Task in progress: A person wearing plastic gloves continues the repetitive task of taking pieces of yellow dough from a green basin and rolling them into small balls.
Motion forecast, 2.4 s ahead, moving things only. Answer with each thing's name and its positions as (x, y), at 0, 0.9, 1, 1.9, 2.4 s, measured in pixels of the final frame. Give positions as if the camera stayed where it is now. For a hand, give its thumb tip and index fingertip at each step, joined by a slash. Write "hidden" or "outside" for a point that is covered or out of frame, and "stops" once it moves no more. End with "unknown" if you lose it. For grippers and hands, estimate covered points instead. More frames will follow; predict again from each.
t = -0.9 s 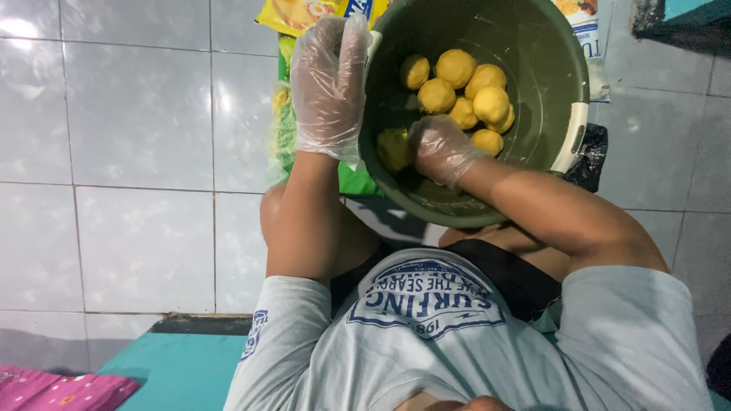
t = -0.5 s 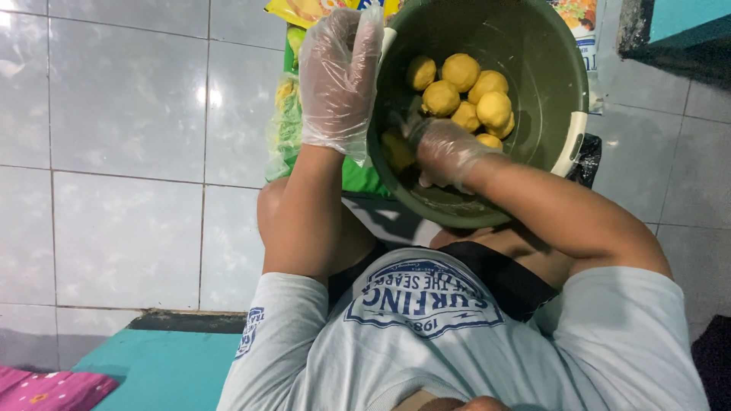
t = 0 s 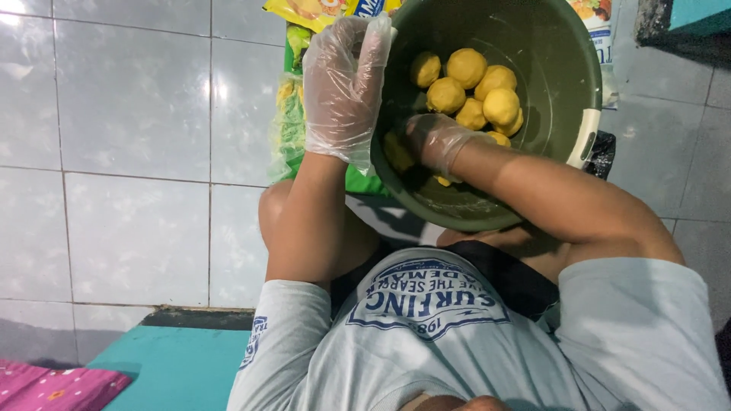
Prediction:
piece of yellow dough: hidden hidden hidden (412, 121) (428, 147)
left hand: (382, 27)/(380, 49) (403, 42)/(399, 62) (402, 47)/(395, 68) (406, 100)/(425, 97) (397, 211)/(378, 71)
right hand: (420, 157)/(423, 154) (430, 147)/(435, 146) (430, 140)/(441, 154) (402, 128)/(426, 76) (411, 119)/(416, 93)

